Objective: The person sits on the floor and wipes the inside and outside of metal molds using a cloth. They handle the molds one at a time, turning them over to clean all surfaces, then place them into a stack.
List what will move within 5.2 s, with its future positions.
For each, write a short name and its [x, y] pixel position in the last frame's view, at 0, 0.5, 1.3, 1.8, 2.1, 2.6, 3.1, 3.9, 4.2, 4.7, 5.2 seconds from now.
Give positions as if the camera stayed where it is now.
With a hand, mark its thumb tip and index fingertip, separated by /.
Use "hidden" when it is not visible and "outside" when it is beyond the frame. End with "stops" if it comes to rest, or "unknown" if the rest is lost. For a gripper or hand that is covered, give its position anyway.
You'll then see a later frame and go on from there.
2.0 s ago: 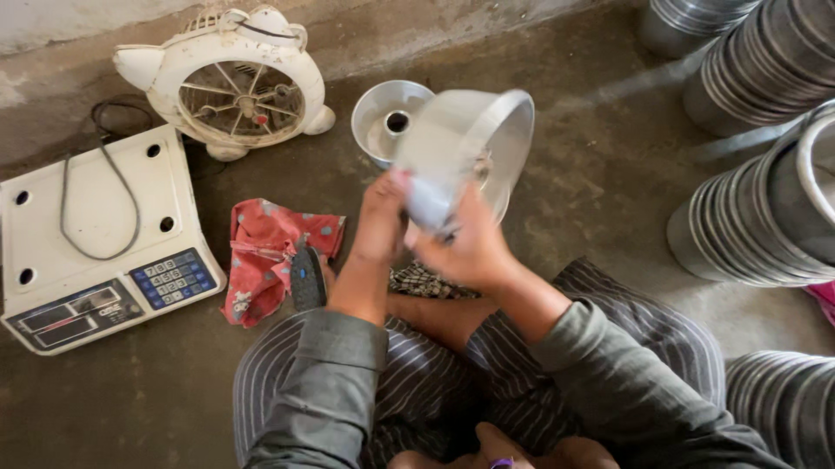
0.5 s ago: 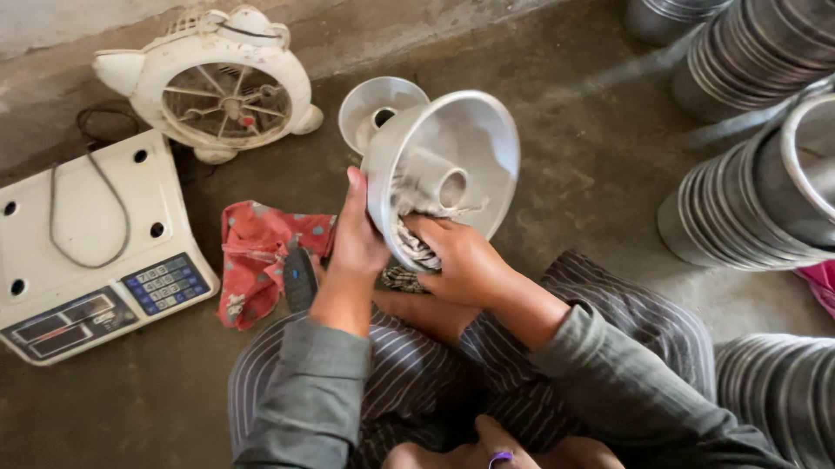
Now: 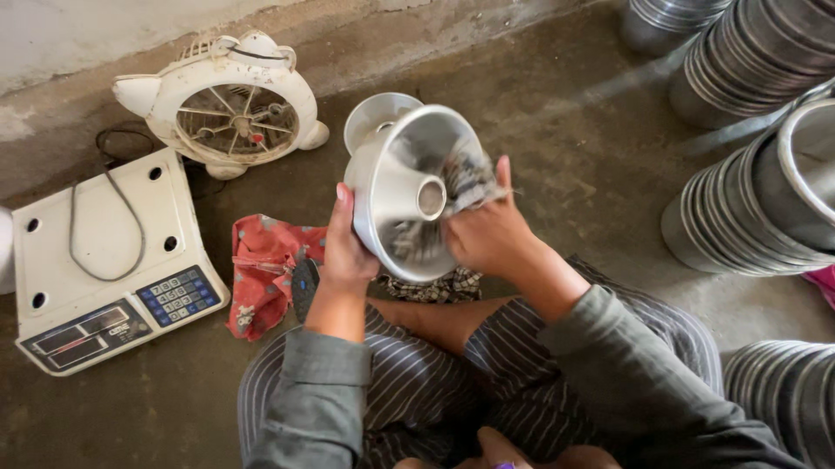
checkered cloth: [454, 195] [483, 161] [484, 165] [436, 256] [430, 244] [533, 154] [441, 190] [459, 183] [508, 218] [519, 199] [766, 168]
aluminum tube cake mold: [417, 193] [394, 183] [391, 182] [414, 196] [429, 177] [430, 175] [377, 146] [394, 198] [451, 192] [464, 112] outside
left hand: [339, 190]/[381, 174] [326, 182]/[361, 165] [326, 196]/[358, 176] [374, 209]/[388, 209] [378, 179]/[383, 172] [346, 166]/[381, 154] [368, 188]/[400, 172] [336, 209]/[374, 196] [446, 256]/[449, 241] [441, 209]/[447, 192] [396, 197]/[383, 172]
right hand: [442, 234]/[430, 212] [477, 207]/[465, 181] [491, 168]/[483, 148] [431, 248]/[424, 243] [415, 272]/[411, 221] [510, 160]/[485, 136] [421, 238]/[413, 198] [453, 241]/[440, 234] [504, 169]/[485, 170] [523, 155]/[521, 156] outside/[823, 140]

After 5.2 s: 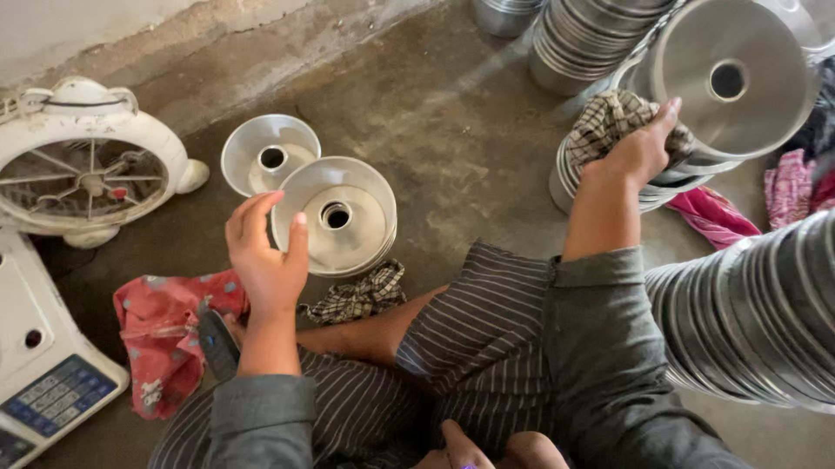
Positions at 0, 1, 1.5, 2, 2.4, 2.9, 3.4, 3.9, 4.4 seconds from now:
checkered cloth: [613, 124] [421, 229] [422, 221] [426, 218] [426, 217] [420, 212] [407, 147] hidden hidden
aluminum tube cake mold: [728, 81] [591, 152] stops
aluminum tube cake mold: [334, 215] [335, 220] [323, 203] [322, 221] [322, 226] [314, 217] [308, 203] [348, 233] [331, 244]
left hand: [298, 220]/[277, 198] [295, 242]/[288, 237] [253, 205]/[270, 228] [259, 209]/[262, 230] [261, 214]/[258, 223] [242, 208]/[267, 191] [234, 208]/[274, 193] [338, 219]/[348, 225] [338, 220]/[354, 227]
right hand: [685, 98]/[647, 93] [397, 208]/[402, 189] [404, 194]/[406, 168] [404, 214]/[415, 189] [410, 209]/[409, 193] [398, 188]/[408, 176] [444, 149]/[432, 130] [350, 226]/[342, 194] [350, 245]/[342, 215]

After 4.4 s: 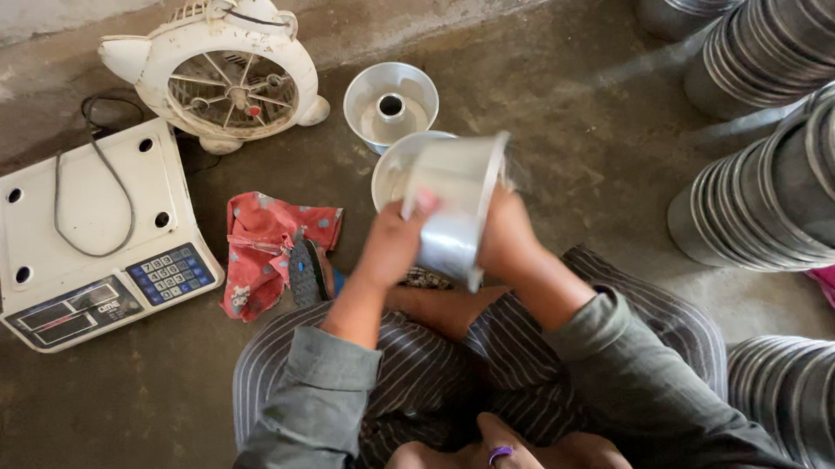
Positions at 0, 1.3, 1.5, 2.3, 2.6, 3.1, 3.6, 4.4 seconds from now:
checkered cloth: hidden hidden hidden [502, 162] [496, 169] [488, 179] [480, 189] [443, 231]
aluminum tube cake mold: [457, 206] [461, 200] [475, 211] [447, 208] [485, 203] [440, 187] [377, 155] [415, 166]
left hand: [439, 189]/[448, 200] [424, 173]/[452, 171] [459, 235]/[453, 193] [422, 189]/[440, 175] [442, 205]/[457, 195] [420, 174]/[439, 170] [296, 164]/[329, 150] [368, 162]/[392, 168]
right hand: [442, 217]/[442, 185] [465, 204]/[466, 180] [450, 188]/[451, 167] [439, 243]/[437, 209] [465, 200]/[468, 163] [459, 186]/[453, 162] [492, 182]/[484, 165] [416, 262]/[407, 218]

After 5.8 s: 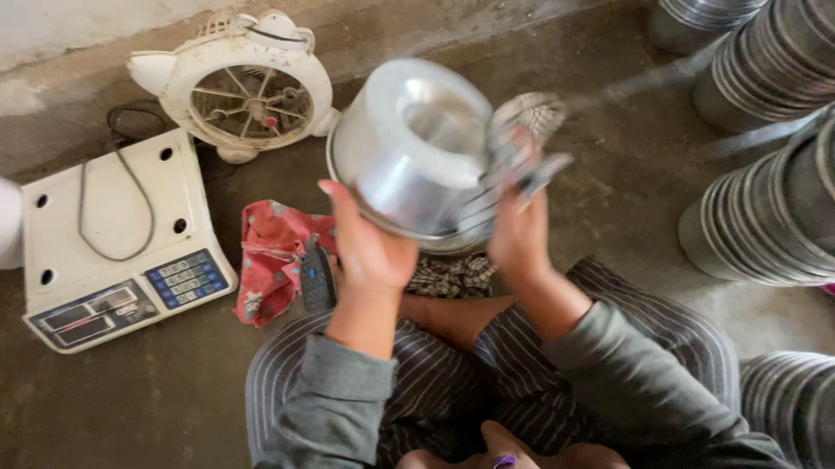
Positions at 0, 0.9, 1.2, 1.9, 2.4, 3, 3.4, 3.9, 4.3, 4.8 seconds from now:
checkered cloth: [515, 154] [494, 236] [529, 191] [683, 135] outside [764, 125] [517, 227] [512, 227] [506, 233] [513, 224]
aluminum tube cake mold: [412, 150] [451, 211] [406, 163] [722, 63] outside outside stops
aluminum tube cake mold: [450, 242] [450, 242] [450, 242] [450, 242] [450, 242] [450, 242] [444, 202] [440, 198] [439, 199] [440, 185]
left hand: [327, 185]/[375, 149] [405, 213]/[407, 251] [321, 172]/[357, 170] [405, 186]/[376, 175] [408, 193]/[367, 178] [398, 203]/[379, 192] [395, 207]/[382, 200] [387, 203]/[379, 198] [387, 200]/[376, 200] [389, 178]/[375, 187]
right hand: [507, 188]/[503, 149] [488, 236]/[467, 214] [562, 162]/[539, 151] [645, 120]/[674, 113] outside [731, 135]/[771, 143] [488, 207]/[514, 189] [489, 205]/[502, 197] [487, 210]/[501, 205] [500, 196]/[511, 179]

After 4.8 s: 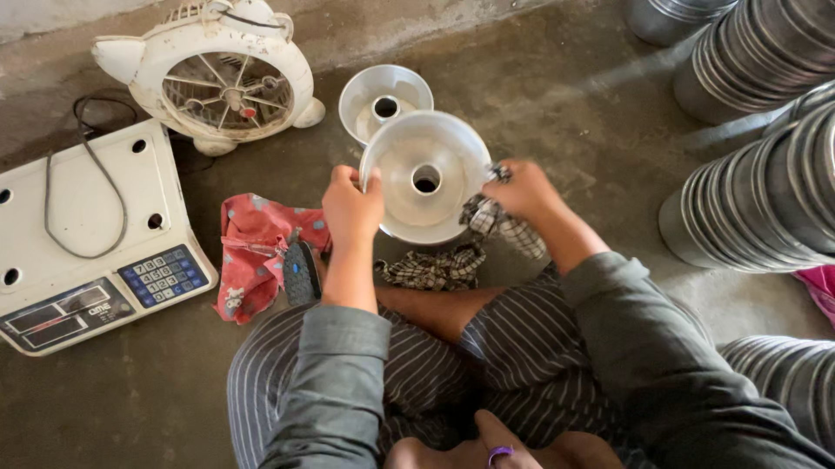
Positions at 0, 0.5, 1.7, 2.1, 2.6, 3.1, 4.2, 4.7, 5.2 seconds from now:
checkered cloth: [498, 216] [515, 202] [511, 147] [514, 156] [518, 166] hidden hidden [545, 144] [458, 224]
aluminum tube cake mold: [425, 177] [434, 173] [435, 167] [478, 195] [469, 202] [474, 199] [475, 201] [409, 163] [420, 177]
left hand: [374, 170]/[359, 179] [347, 152]/[357, 175] [364, 160]/[396, 159] [441, 186]/[452, 183] [450, 204]/[454, 196] [452, 196]/[463, 186] [458, 230]/[454, 211] [318, 169]/[361, 147] [399, 199]/[400, 188]
right hand: [486, 188]/[496, 171] [508, 197]/[512, 176] [529, 148]/[529, 116] [455, 207]/[453, 189] [457, 197]/[452, 179] [459, 207]/[453, 186] [446, 182]/[440, 152] [550, 153]/[551, 88] [460, 202]/[432, 178]

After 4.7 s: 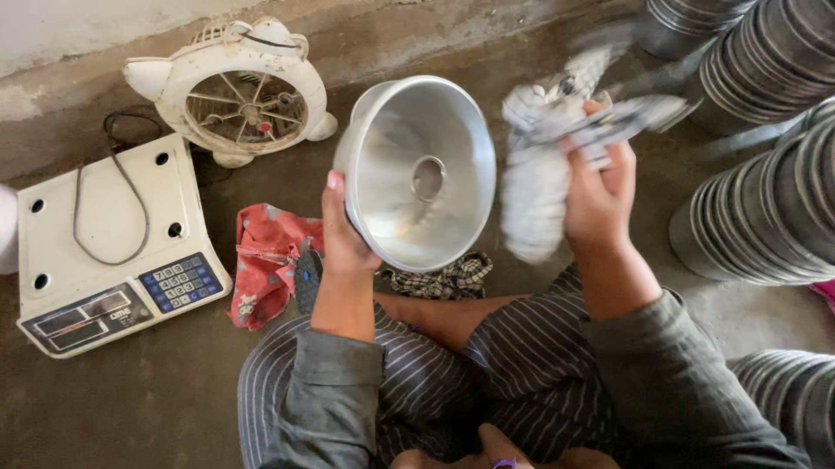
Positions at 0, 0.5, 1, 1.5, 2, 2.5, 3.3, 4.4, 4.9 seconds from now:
checkered cloth: [551, 156] [465, 234] [458, 192] outside outside [518, 222] [500, 234] [510, 238] [513, 223]
aluminum tube cake mold: [417, 175] [428, 188] [404, 169] outside outside stops
aluminum tube cake mold: [421, 191] [421, 191] [421, 191] [421, 191] [421, 191] [434, 200] [435, 202] [446, 205] [449, 210]
left hand: [330, 181]/[372, 159] [408, 210]/[409, 199] [321, 174]/[364, 152] [365, 177]/[377, 178] [352, 171]/[356, 171] [392, 205]/[379, 198] [389, 211]/[380, 201] [396, 204]/[386, 193] [400, 212]/[379, 208]
right hand: [555, 165]/[556, 102] [466, 212]/[440, 190] [470, 249]/[452, 206] outside outside [502, 191]/[518, 179] [475, 205]/[491, 203] [485, 217]/[498, 196] [493, 201]/[496, 188]

